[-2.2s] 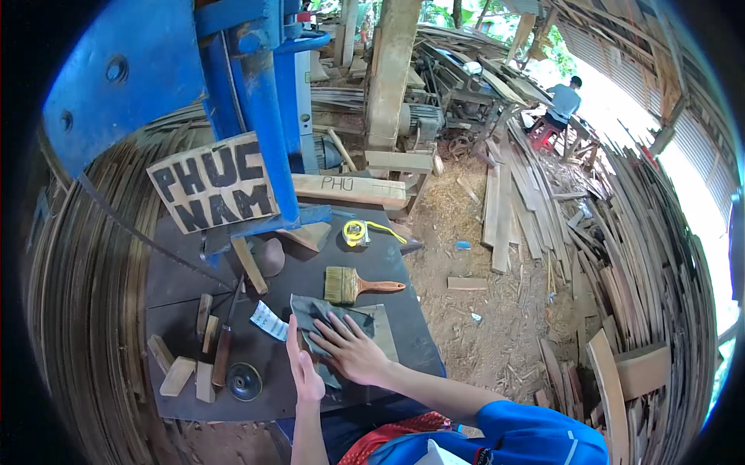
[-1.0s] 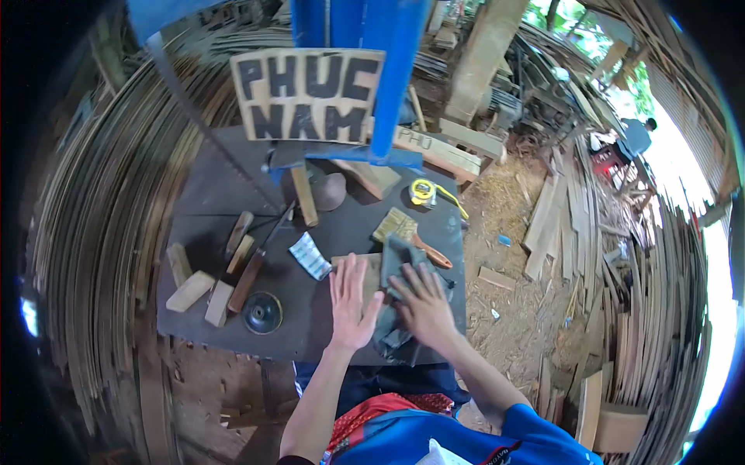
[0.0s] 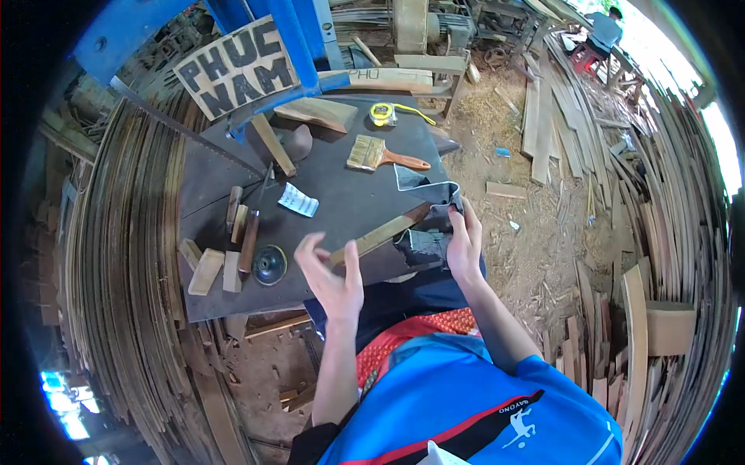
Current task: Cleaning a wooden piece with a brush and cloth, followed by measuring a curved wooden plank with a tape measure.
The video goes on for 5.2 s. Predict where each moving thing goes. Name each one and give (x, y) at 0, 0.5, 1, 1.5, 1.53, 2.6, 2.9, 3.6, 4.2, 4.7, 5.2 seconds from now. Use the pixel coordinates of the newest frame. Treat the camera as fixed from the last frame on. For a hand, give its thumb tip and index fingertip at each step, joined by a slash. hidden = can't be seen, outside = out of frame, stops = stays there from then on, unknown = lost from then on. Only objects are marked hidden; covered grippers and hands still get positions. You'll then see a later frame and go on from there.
dark grey cloth: (431, 221) (391, 231) (396, 222) (395, 224) (399, 224) (423, 219) (430, 196) (382, 232) (340, 245) (372, 245) (378, 246)
wide flat wooden board: (380, 236) (384, 231) (374, 233) hidden hidden (393, 215) (387, 217) (335, 229) (244, 268) (177, 221) (197, 198)
left hand: (346, 245)/(323, 235) (328, 230)/(340, 245) (327, 218)/(341, 227) (319, 219)/(338, 230) (320, 218)/(339, 229) (391, 232)/(366, 223) (393, 230)/(368, 222) (321, 257)/(314, 248) (240, 294)/(252, 288) (155, 222)/(162, 228) (181, 196)/(184, 207)
right hand: (449, 211)/(443, 196) (373, 258)/(359, 230) (361, 250)/(351, 219) (350, 260)/(338, 229) (356, 256)/(344, 224) (437, 201)/(424, 199) (447, 186)/(431, 189) (395, 204)/(378, 206) (359, 239)/(349, 229) (388, 250)/(388, 234) (394, 254)/(395, 239)

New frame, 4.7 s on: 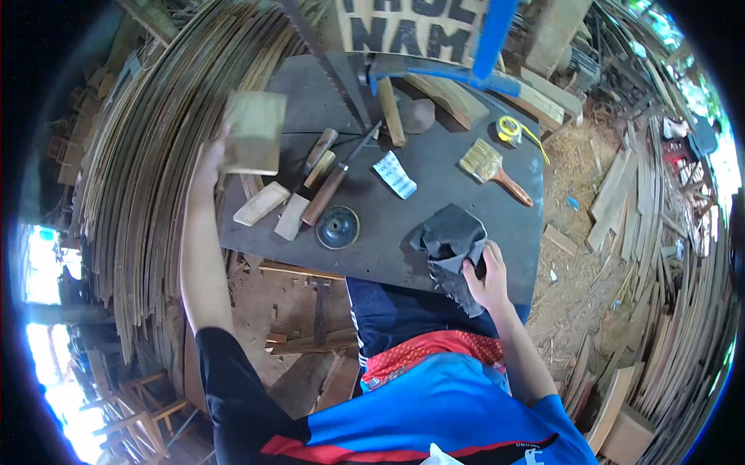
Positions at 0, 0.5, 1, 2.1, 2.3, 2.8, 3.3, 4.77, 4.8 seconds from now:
dark grey cloth: (453, 250) (457, 253) (458, 251) (462, 246) (462, 247) (459, 249) (468, 251) (454, 248) (453, 248)
wide flat wooden board: (253, 133) (283, 117) (294, 117) stops
pair of small wooden blocks: (258, 198) (258, 198) (258, 198) (221, 252) (218, 220) (255, 87) (322, 55) (327, 65) (327, 65)
left hand: (228, 124)/(231, 132) (266, 108)/(263, 119) (304, 132)/(286, 116) (213, 251)/(206, 250) (209, 221)/(200, 220) (281, 97)/(284, 86) (322, 82)/(326, 74) (412, 150)/(386, 149) (413, 146)/(383, 146)
right hand: (466, 263)/(473, 248) (468, 268)/(475, 255) (470, 265)/(477, 254) (475, 261)/(482, 251) (476, 262)/(481, 251) (480, 258)/(482, 250) (488, 262)/(485, 255) (463, 263)/(488, 228) (463, 262)/(487, 228)

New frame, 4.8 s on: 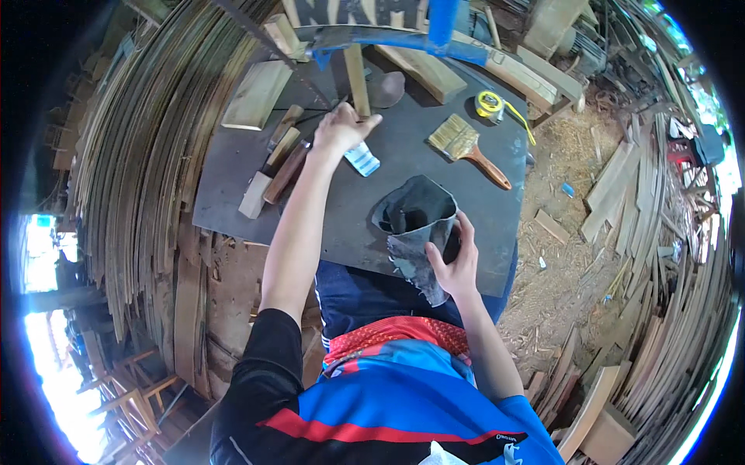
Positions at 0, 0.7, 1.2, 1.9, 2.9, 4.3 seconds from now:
dark grey cloth: (417, 229) (411, 228) (410, 229) (573, 214) (444, 117) (356, 101)
long curved wooden plank: (356, 77) (363, 61) (349, 66) (395, 219) (422, 228) (418, 231)
yellow tape measure: (489, 106) (489, 106) (489, 106) (489, 106) hidden (506, 210)
left hand: (380, 119)/(351, 119) (396, 87)/(367, 92) (361, 88)/(342, 104) (345, 298)/(335, 293) (357, 239)/(361, 215) (408, 261)/(425, 243)
right hand: (427, 245)/(456, 209) (415, 248)/(448, 212) (415, 250)/(444, 216) (585, 215)/(592, 209) (453, 100)/(461, 95) (492, 228)/(524, 182)

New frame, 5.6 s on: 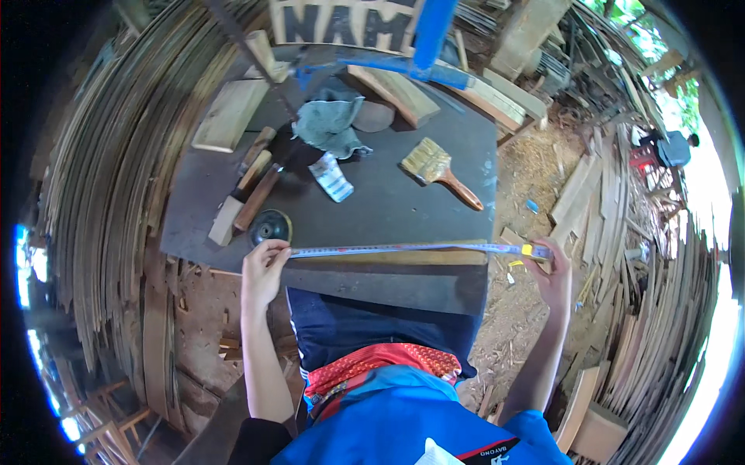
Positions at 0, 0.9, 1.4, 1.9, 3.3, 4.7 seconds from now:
yellow tape measure: (537, 251) (506, 239) stops
right hand: (524, 259)/(536, 239) (496, 254)/(502, 230) (496, 250)/(503, 223) (484, 242)/(501, 227) (487, 230)/(501, 217) (485, 229)/(502, 214)

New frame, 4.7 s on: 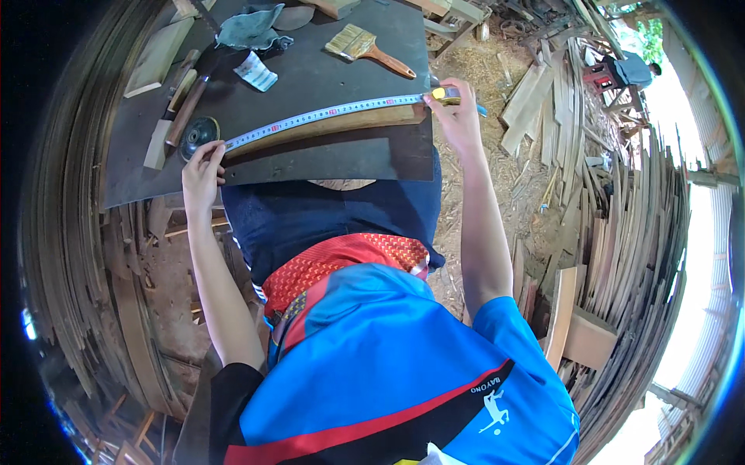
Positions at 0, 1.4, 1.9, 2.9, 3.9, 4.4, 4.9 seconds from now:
yellow tape measure: (445, 94) (447, 106) (448, 100) (441, 97) (446, 100) (471, 115) (464, 111)
right hand: (426, 98)/(441, 83) (431, 117)/(444, 98) (430, 112)/(442, 91) (423, 106)/(435, 89) (433, 111)/(441, 90) (459, 123)/(466, 107) (451, 118)/(459, 102)

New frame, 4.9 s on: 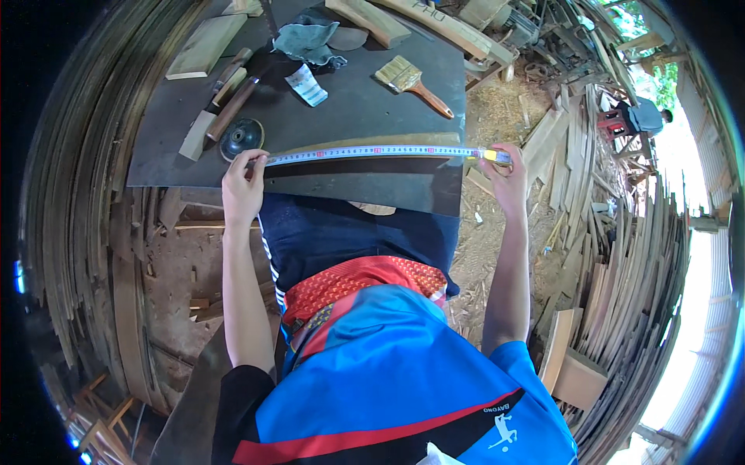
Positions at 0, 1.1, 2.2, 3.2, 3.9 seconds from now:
yellow tape measure: (497, 156) (482, 146) (482, 146) (485, 160) (501, 126)
right hand: (482, 160)/(491, 146) (463, 154)/(478, 135) (462, 154)/(477, 133) (465, 161)/(490, 147) (478, 131)/(498, 115)

